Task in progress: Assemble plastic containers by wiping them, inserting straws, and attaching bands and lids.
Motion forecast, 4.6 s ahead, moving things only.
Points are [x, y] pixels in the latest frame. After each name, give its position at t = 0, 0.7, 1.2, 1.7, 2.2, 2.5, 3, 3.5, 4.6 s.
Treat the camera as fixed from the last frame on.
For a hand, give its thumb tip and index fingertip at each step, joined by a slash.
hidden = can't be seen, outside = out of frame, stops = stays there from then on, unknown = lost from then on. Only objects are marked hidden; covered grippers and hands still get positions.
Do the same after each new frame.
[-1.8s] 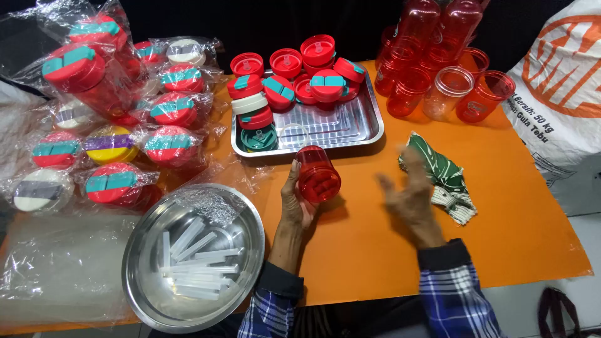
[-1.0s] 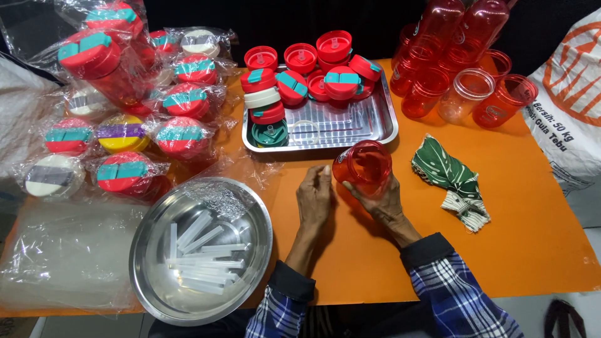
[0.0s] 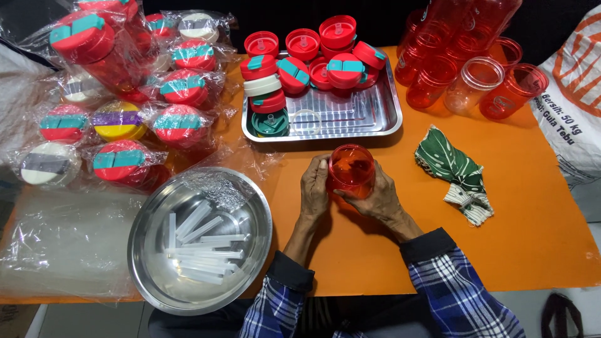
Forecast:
red translucent cup: [352, 171] [387, 164] [395, 160] [401, 154] stops
red lid with teal flaps: [346, 70] [346, 70] [346, 70] [346, 70] [346, 70] [346, 70] [339, 66] [335, 67] [346, 92]
left hand: [324, 161]/[337, 154] [360, 189]/[362, 162] [360, 194]/[363, 175] [335, 244]/[336, 222] [256, 155]/[253, 134] [284, 122]/[284, 98] [307, 132]/[306, 104] [308, 125]/[305, 102] [361, 111]/[331, 71]
right hand: [336, 186]/[351, 167] [370, 183]/[398, 153] [377, 185]/[411, 149] [365, 223]/[370, 206] [282, 122]/[289, 118] [299, 89]/[306, 82] [327, 91]/[320, 64] [321, 72]/[320, 58] [358, 71]/[357, 80]

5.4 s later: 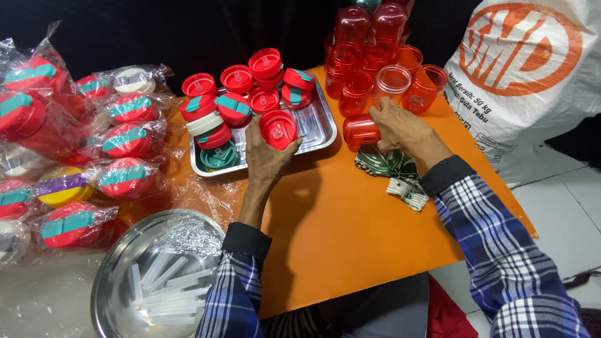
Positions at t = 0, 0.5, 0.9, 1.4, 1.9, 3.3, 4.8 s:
red translucent cup: [364, 131] [350, 129] [350, 125] [355, 113] stops
green and white patterned cloth: [393, 172] [393, 172] [393, 172] [387, 163] [389, 172] [250, 160] [236, 171]
red lid with teal flaps: [279, 130] [284, 133] [281, 133] [285, 135] [297, 160] [276, 179] [252, 184]
left hand: [301, 141]/[262, 114] [304, 148]/[268, 113] [302, 148]/[266, 115] [309, 149]/[267, 119] [319, 173]/[280, 146] [272, 179]/[272, 160] [239, 157]/[263, 157]
right hand: [382, 146]/[377, 117] [349, 114]/[348, 108] [361, 128]/[344, 102] [379, 146]/[394, 142] [398, 178]/[401, 173] [283, 165]/[281, 158] [275, 191]/[277, 170]

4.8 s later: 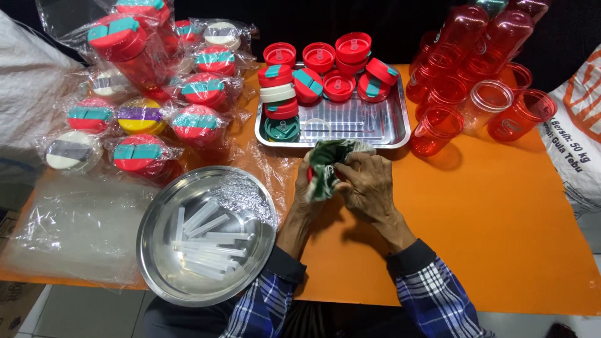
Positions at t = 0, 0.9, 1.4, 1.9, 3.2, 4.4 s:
green and white patterned cloth: [331, 161] [340, 162] [352, 153] [340, 170] [332, 181] [335, 162]
red lid with teal flaps: [314, 174] [325, 172] [326, 177] [324, 172] [327, 187] [325, 171]
left hand: [305, 143]/[328, 150] [313, 161]/[332, 161] [314, 153]/[330, 161] [307, 152]/[326, 159] [325, 160]/[343, 163] [312, 159]/[333, 160]
right hand: [332, 188]/[337, 166] [334, 178]/[325, 167] [339, 180]/[332, 171] [334, 195]/[344, 175] [341, 171]/[333, 168] [335, 168]/[333, 161]

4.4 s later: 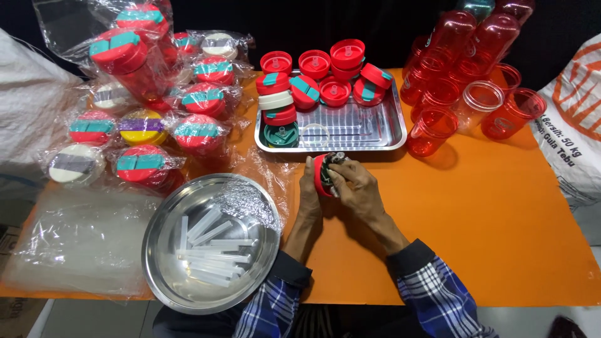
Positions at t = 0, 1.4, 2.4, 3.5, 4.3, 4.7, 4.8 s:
green and white patterned cloth: [332, 167] [344, 161] [317, 173] [331, 168] [324, 179] [337, 159] [334, 159]
red lid with teal flaps: [322, 177] [327, 177] [326, 164] [327, 188] [327, 199] [321, 174] [319, 172]
left hand: [309, 165]/[329, 165] [330, 175]/[329, 160] [300, 163]/[327, 155] [311, 174]/[328, 157] [310, 168]/[335, 166] [301, 160]/[320, 160] [299, 158]/[320, 159]
right hand: [332, 173]/[330, 166] [355, 171]/[346, 160] [320, 186]/[319, 179] [345, 170]/[332, 163] [327, 177]/[324, 165] [342, 177]/[345, 159] [334, 181]/[338, 160]

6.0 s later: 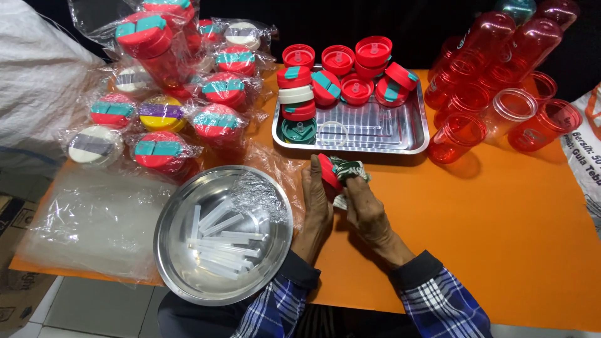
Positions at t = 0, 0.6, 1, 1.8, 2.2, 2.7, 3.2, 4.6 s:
green and white patterned cloth: [349, 177] [362, 169] [343, 175] [355, 188] [352, 196] [373, 183] [423, 193] [432, 193]
red lid with teal flaps: [329, 177] [350, 185] [330, 167] [337, 179] [335, 174] [354, 185] [365, 194] [358, 197]
left hand: [312, 156]/[321, 166] [332, 162]/[354, 176] [322, 158]/[354, 167] [324, 171]/[337, 161] [356, 172]/[328, 157] [377, 191]/[352, 165] [383, 215]/[367, 174] [295, 214]/[302, 185]
right hand: [346, 191]/[345, 180] [371, 173]/[365, 163] [330, 197]/[332, 185] [359, 183]/[349, 199] [357, 188]/[351, 201] [383, 167]/[373, 180] [419, 186]/[443, 186] [452, 183]/[464, 195]

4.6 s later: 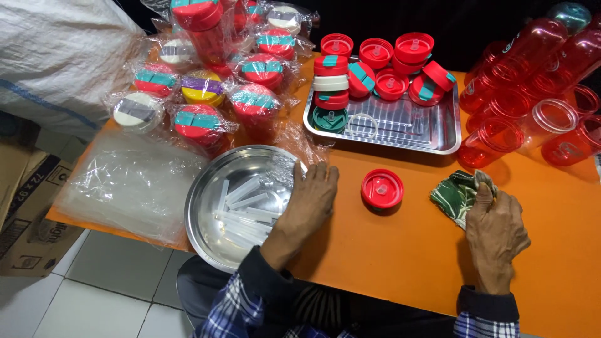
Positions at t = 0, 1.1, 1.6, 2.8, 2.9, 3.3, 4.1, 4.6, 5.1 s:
green and white patterned cloth: [460, 194] [473, 196] stops
red lid with teal flaps: [382, 189] [382, 189] [382, 189] [382, 189] [382, 189] [382, 189] [382, 189] [392, 190] [392, 176]
short translucent straw: hidden hidden hidden hidden hidden hidden [360, 164] [420, 159] [418, 154]
left hand: [321, 199]/[332, 172] [292, 172]/[289, 171] [199, 183]/[198, 175] [259, 215]/[259, 206] [251, 224]/[253, 214] [245, 231]/[245, 224] [332, 268]/[338, 236] [414, 211]/[366, 166] [407, 201]/[384, 152]
right hand: [485, 186]/[494, 200] [413, 192]/[414, 187] [285, 200]/[284, 202] [311, 204]/[303, 202] [296, 226]/[284, 225] [276, 224]/[271, 217] [364, 179]/[365, 169] [409, 166]/[410, 161] [410, 161]/[410, 154]

